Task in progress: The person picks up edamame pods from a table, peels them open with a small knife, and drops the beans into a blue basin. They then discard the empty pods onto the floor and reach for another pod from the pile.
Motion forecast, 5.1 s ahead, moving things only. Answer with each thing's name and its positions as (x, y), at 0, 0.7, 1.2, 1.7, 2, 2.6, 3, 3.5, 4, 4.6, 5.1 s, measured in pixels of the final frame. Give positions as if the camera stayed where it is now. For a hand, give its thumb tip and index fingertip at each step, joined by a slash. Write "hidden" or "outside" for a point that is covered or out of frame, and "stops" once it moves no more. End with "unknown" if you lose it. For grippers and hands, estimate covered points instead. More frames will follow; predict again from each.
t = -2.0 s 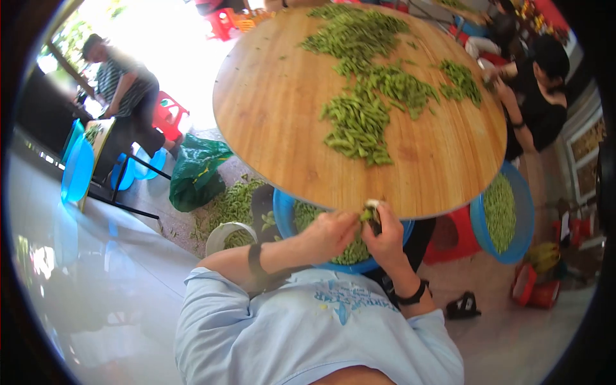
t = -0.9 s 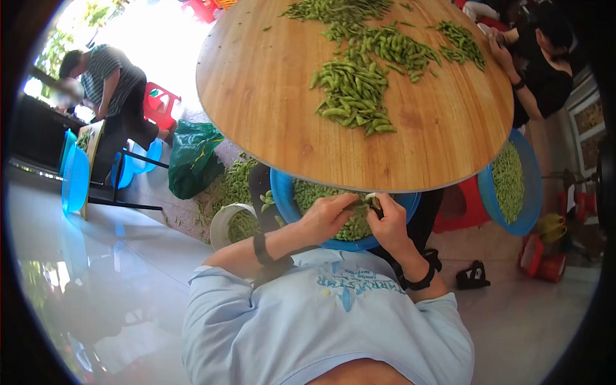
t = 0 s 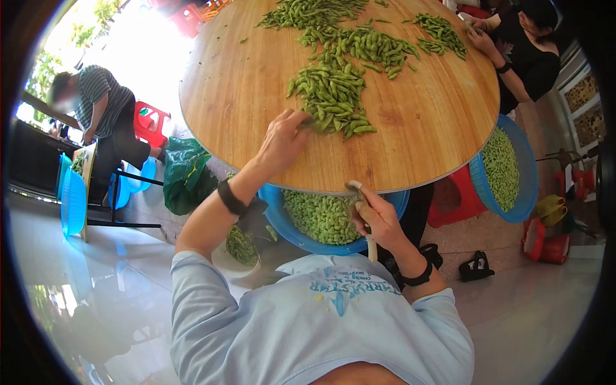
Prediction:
small knife with cream handle: (368, 227) (363, 224) (367, 223) (361, 227) (363, 226) (362, 234) (362, 230) (362, 206) (360, 214) (349, 216) (357, 217)
green edamame pod: (308, 122) (349, 175) (351, 175) (348, 180) (348, 185) (347, 189) (349, 186) (349, 199) (346, 214) (334, 214) (307, 208)
left hand: (306, 128)/(306, 116) (338, 179)/(340, 180) (338, 180)/(338, 181) (338, 186)/(337, 186) (338, 190)/(337, 187) (335, 200)/(337, 189) (336, 195)/(338, 192) (339, 212)/(343, 203) (335, 221)/(340, 216) (323, 229)/(329, 219) (303, 211)/(308, 203)
right hand: (358, 206)/(348, 189) (361, 190)/(344, 173) (364, 190)/(352, 172) (358, 195)/(344, 174) (359, 197)/(344, 181) (359, 196)/(348, 197) (353, 199)/(346, 190) (352, 207)/(356, 185) (357, 212)/(356, 200) (343, 218)/(343, 206) (350, 218)/(349, 205)

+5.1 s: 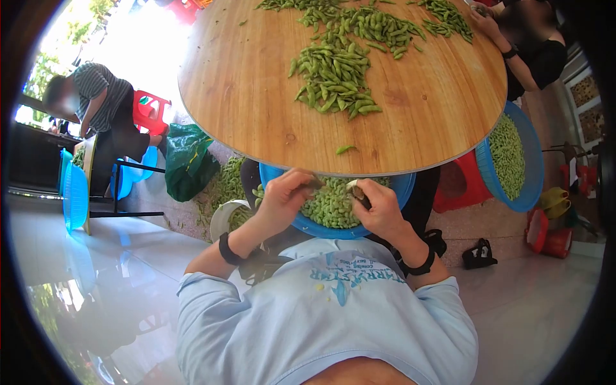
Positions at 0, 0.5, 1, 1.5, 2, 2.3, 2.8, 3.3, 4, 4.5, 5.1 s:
small knife with cream handle: (363, 199) (378, 197) (381, 205) (366, 212) (363, 210) (360, 211) (367, 190) (363, 199) (365, 196) (358, 195) (367, 201)
green edamame pod: (345, 149) (345, 149) (347, 147) (350, 169) (351, 168) (348, 169) (356, 179) hidden hidden hidden hidden
green edamame pod: hidden hidden hidden hidden hidden hidden hidden hidden (308, 111) (341, 151) (353, 166)
left hand: (306, 193)/(311, 185) (264, 180)/(278, 169) (343, 159)/(350, 152) (343, 177)/(345, 172) (345, 175)/(347, 167) (339, 173)/(341, 168) (346, 177)/(348, 178) (273, 150)/(271, 145) (307, 121)/(303, 112) (334, 156)/(328, 135) (341, 164)/(345, 144)
right hand: (355, 201)/(354, 187) (364, 196)/(362, 180) (377, 184)/(371, 159) (357, 188)/(352, 161) (357, 184)/(349, 159) (354, 183)/(349, 159) (350, 190)/(350, 166) (351, 199)/(349, 181) (362, 163)/(352, 144) (353, 167)/(341, 144) (358, 181)/(349, 160)

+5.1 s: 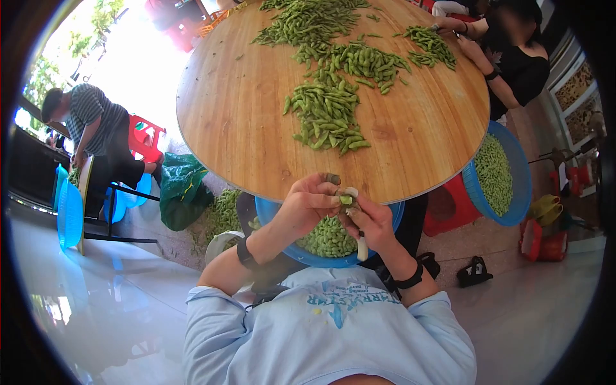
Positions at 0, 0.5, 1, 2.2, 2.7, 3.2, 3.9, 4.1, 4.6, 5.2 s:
small knife with cream handle: (359, 231) (365, 218) (366, 215) (367, 229) (367, 233) (363, 232) (356, 228) (369, 220) (344, 235) (368, 224)
green edamame pod: (359, 144) (359, 144) (362, 143) (358, 182) (352, 188) (351, 190) (347, 221) (357, 219) hidden hidden
left hand: (334, 198)/(338, 180) (344, 212)/(345, 201) (354, 165)/(360, 159) (348, 185)/(350, 184) (346, 193)/(347, 190) (343, 204)/(346, 199) (338, 228)/(346, 219) (336, 240)/(345, 216) (274, 215)/(275, 209) (336, 168)/(336, 159)
right hand: (350, 213)/(341, 194) (350, 218)/(352, 201) (358, 220)/(355, 200) (368, 196)/(355, 182) (368, 197)/(356, 193) (357, 204)/(350, 192) (351, 228)/(351, 217) (362, 221)/(361, 211) (338, 237)/(336, 227) (366, 197)/(354, 184)

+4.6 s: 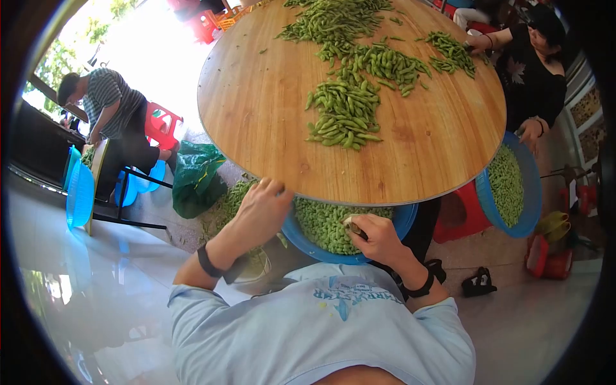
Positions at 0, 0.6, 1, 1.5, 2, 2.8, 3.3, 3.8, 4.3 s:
small knife with cream handle: (358, 231) (382, 222) (376, 227) (377, 228) (380, 234) (377, 210) (353, 219) (364, 223) (400, 218)
green edamame pod: (355, 146) (364, 154) (368, 184) (366, 189) (367, 191) (367, 202) (328, 224) hidden hidden
green edamame pod: hidden (372, 139) (372, 139) (372, 139) (372, 139) (372, 139) (372, 139) (371, 139) (392, 155)
left hand: (291, 206)/(292, 200) (355, 164)/(356, 156) (361, 192)/(364, 185) (355, 197)/(355, 195) (358, 199)/(356, 192) (355, 208)/(360, 201) (325, 228)/(321, 225) (354, 160)/(361, 153) (385, 164)/(388, 152)
right hand: (352, 233)/(351, 223) (383, 195)/(371, 181) (378, 196)/(367, 181) (374, 202)/(362, 186) (379, 200)/(368, 192) (363, 211)/(370, 191) (354, 221)/(354, 212) (358, 227)/(357, 216) (409, 188)/(401, 173)

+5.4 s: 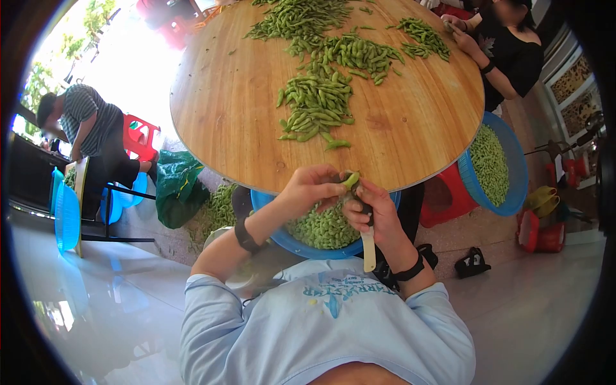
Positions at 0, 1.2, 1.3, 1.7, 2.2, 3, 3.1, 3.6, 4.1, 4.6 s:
small knife with cream handle: (368, 226) (355, 206) (354, 204) (348, 215) (363, 213) (370, 224) (376, 220) (360, 224) (344, 207) (355, 214)
green edamame pod: (350, 180) (345, 196) (345, 200) (334, 212) (335, 217) hidden hidden hidden hidden hidden
green edamame pod: (327, 138) (327, 138) (327, 138) (327, 138) (327, 138) (338, 164) (339, 168) (346, 187) (337, 200) hidden
green edamame pod: (339, 144) (339, 144) (339, 144) (339, 144) (339, 144) (339, 144) (351, 150) (327, 146) stops
left hand: (342, 192)/(340, 186) (335, 212)/(334, 206) (336, 221)/(335, 216) (324, 217)/(325, 214) (331, 227)/(335, 207) (339, 148)/(341, 142) (346, 151)/(348, 145) (339, 192)/(341, 190) (329, 193)/(333, 194) (279, 205)/(276, 200)
right hand: (362, 187)/(349, 181) (346, 202)/(348, 186) (347, 203)/(347, 189) (344, 217)/(346, 207) (354, 214)/(358, 206) (359, 214)/(354, 202) (369, 205)/(360, 186) (356, 200)/(345, 178) (342, 208)/(338, 190) (341, 218)/(342, 199)

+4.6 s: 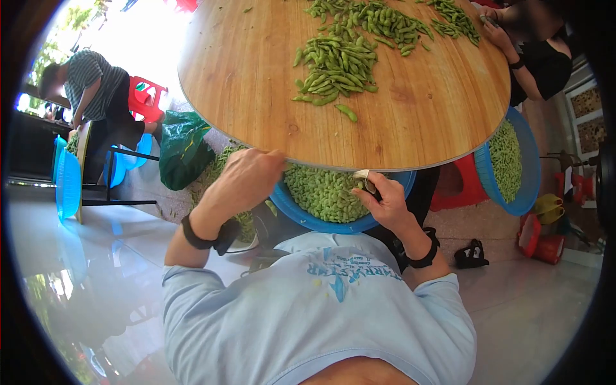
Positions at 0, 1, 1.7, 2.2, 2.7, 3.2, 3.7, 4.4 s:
small knife with cream handle: (372, 190) (382, 200) (379, 208) (371, 201) (378, 176) (361, 189) (369, 185) (374, 195)
green edamame pod: (346, 113) (374, 151) (372, 162) (365, 154) (368, 166) hidden hidden hidden
green edamame pod: hidden hidden hidden hidden hidden (323, 99) (330, 94) (364, 148)
left hand: (289, 172)/(286, 167) (361, 153)/(361, 156) (357, 157)/(362, 162) (351, 172)/(353, 155) (353, 180)/(356, 171) (299, 204)/(299, 199) (320, 104)/(320, 97) (354, 156)/(356, 152)
right hand: (355, 192)/(359, 172) (385, 168)/(370, 151) (383, 172)/(364, 162) (372, 166)/(361, 156) (366, 171)/(374, 150) (359, 193)/(358, 177) (359, 186)/(353, 169) (374, 164)/(361, 141)

